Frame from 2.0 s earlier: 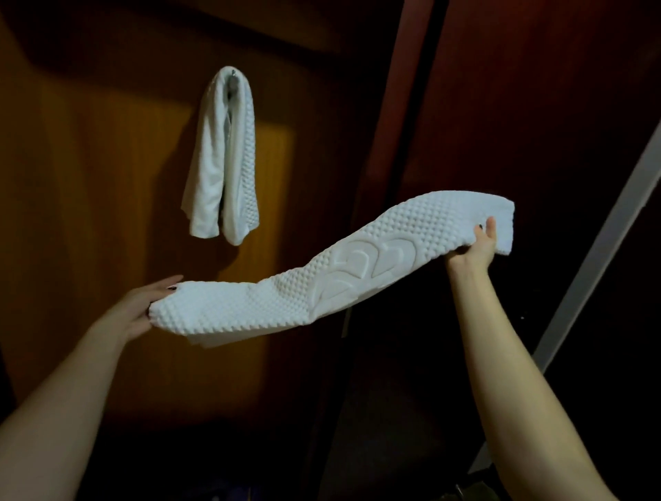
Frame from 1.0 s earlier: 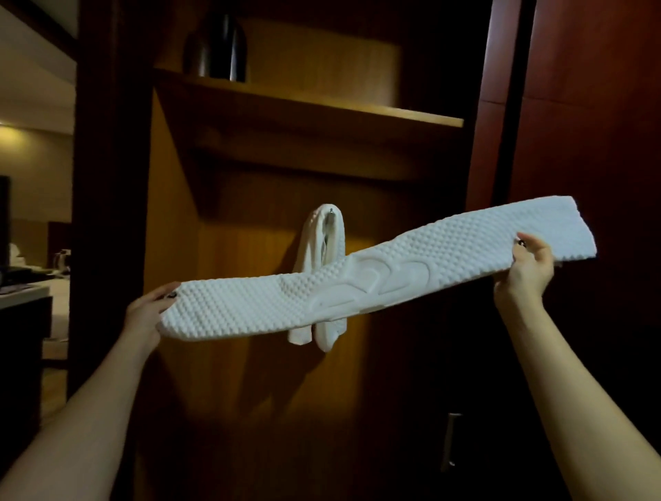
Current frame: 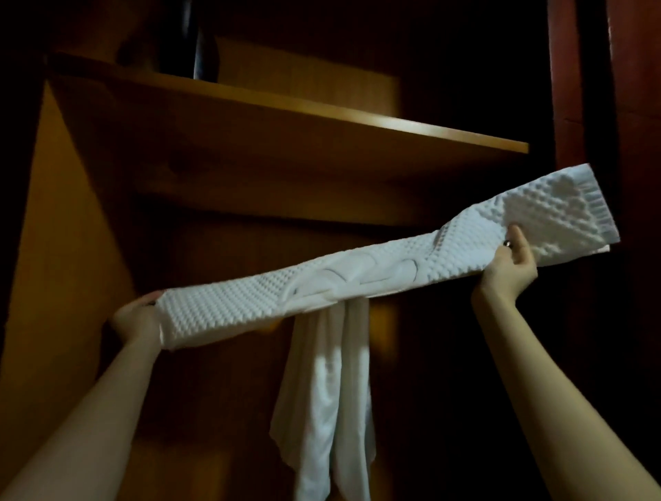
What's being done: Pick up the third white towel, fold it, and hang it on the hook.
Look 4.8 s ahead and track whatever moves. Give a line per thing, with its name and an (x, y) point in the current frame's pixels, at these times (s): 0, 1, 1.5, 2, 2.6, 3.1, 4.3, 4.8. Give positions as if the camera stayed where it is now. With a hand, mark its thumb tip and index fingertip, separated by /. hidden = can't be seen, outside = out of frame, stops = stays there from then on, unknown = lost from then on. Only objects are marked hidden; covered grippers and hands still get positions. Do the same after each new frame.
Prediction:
white waffle-textured towel: (367, 272) (358, 279) (357, 257) (343, 268) (351, 270) (346, 212) (329, 262) (327, 256)
left hand: (162, 305)/(166, 292) (332, 306)/(344, 284) (345, 264)/(337, 249) (330, 287)/(329, 278) (328, 282)/(337, 274) (319, 227)/(330, 218) (292, 314)/(281, 277) (297, 365)/(303, 357)
right hand: (503, 246)/(512, 233) (421, 319)/(417, 301) (397, 262)/(387, 235) (362, 285)/(364, 255) (377, 291)/(368, 267) (379, 225)/(373, 221) (367, 299)/(363, 282) (370, 353)/(361, 340)

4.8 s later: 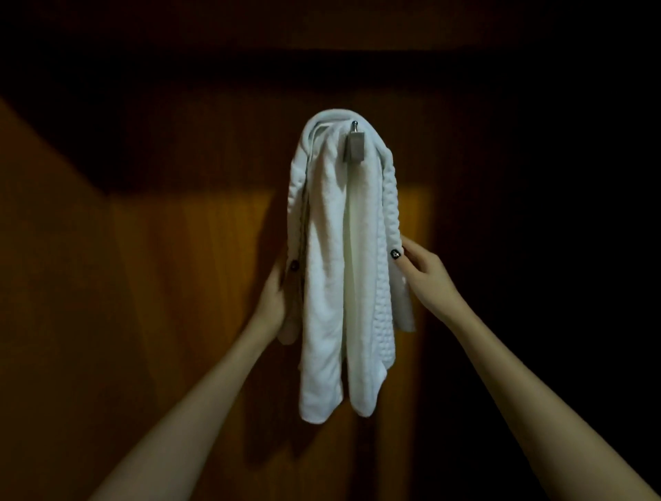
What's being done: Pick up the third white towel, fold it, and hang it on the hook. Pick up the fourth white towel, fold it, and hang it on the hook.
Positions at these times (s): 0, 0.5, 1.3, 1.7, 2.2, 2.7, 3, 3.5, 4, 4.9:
white waffle-textured towel: (330, 119) (327, 119) (407, 320) stops
left hand: (297, 266)/(305, 256) (301, 284)/(287, 257) outside outside unknown
right hand: (391, 249)/(380, 233) (378, 284)/(376, 258) outside unknown

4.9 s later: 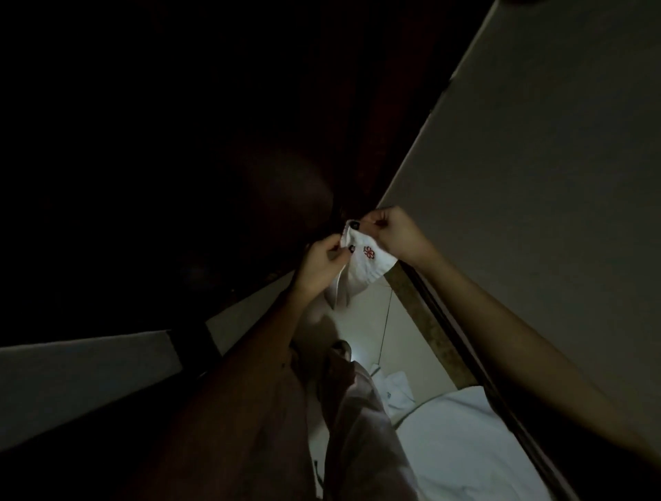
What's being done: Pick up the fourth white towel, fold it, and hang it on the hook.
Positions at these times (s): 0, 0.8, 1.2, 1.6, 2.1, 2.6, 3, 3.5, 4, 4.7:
small white towel with red flower: (358, 265) (159, 322) outside outside hidden hidden hidden hidden hidden hidden
left hand: (347, 250)/(350, 248) (57, 390)/(73, 403) outside unknown
right hand: (356, 224)/(359, 237) (156, 238)/(171, 244) outside unknown

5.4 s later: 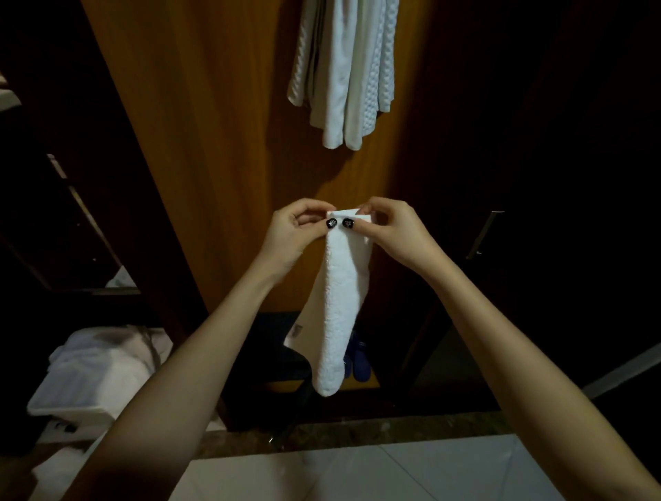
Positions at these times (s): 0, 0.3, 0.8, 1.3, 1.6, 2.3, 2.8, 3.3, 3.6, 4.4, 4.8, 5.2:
small white towel with red flower: (338, 296) (331, 264) (342, 252) (361, 204) (382, 184) (402, 200) (412, 216) (406, 223) (403, 230) (402, 209) (397, 193) (385, 150)
left hand: (332, 224)/(333, 208) (318, 213)/(336, 207) (329, 171)/(326, 161) (350, 238)/(346, 235) (351, 253)/(350, 251) (337, 224)/(341, 222) (378, 203)/(385, 205) (384, 227)/(388, 237) (387, 244)/(381, 232) (367, 261)/(361, 257) (331, 209)/(335, 198) (311, 155)/(327, 152)
right hand: (345, 222)/(357, 227) (340, 217)/(357, 211) (347, 213)/(339, 179) (372, 175)/(366, 155) (403, 150)/(401, 129) (445, 186)/(453, 166) (425, 168)/(422, 148) (412, 169)/(409, 151) (413, 173)/(413, 154) (429, 171)/(433, 148) (447, 177)/(472, 147) (462, 132)/(476, 118)

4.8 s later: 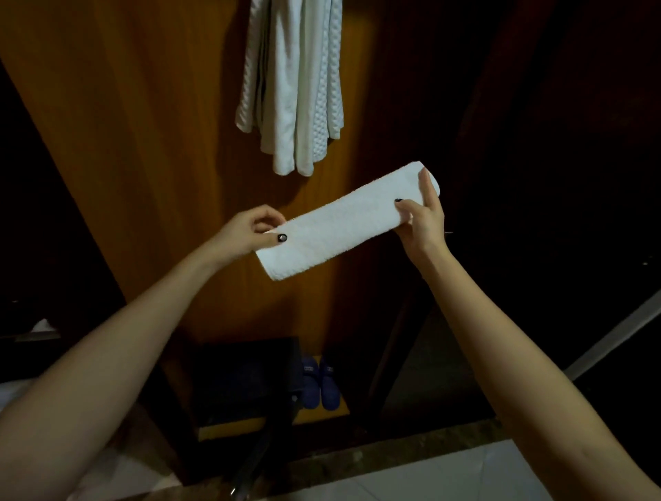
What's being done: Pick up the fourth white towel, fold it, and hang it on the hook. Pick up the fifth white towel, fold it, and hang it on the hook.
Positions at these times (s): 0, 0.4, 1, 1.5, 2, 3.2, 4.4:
small white towel with red flower: (348, 220) (329, 168) outside outside outside outside hidden
left hand: (282, 239)/(286, 227) (257, 184)/(274, 181) outside outside outside (281, 26)/(285, 8) outside
right hand: (395, 203)/(417, 174) (405, 160)/(417, 147) (414, 12)/outside outside (351, 18)/(346, 8) (318, 29)/(310, 34) outside

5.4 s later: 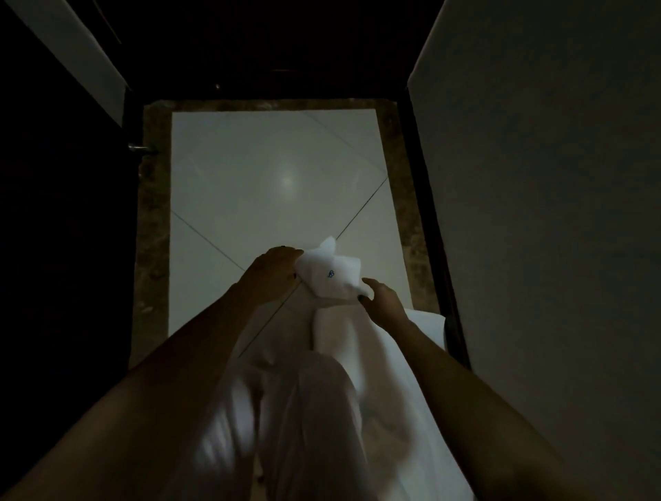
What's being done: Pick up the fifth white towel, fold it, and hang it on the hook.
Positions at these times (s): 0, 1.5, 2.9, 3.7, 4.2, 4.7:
small white towel with blue emblem: (330, 273) (214, 190) hidden hidden hidden hidden
left hand: (291, 270)/(295, 246) (104, 150)/(70, 143) unknown
right hand: (358, 297)/(364, 280) (322, 143)/(327, 152) unknown

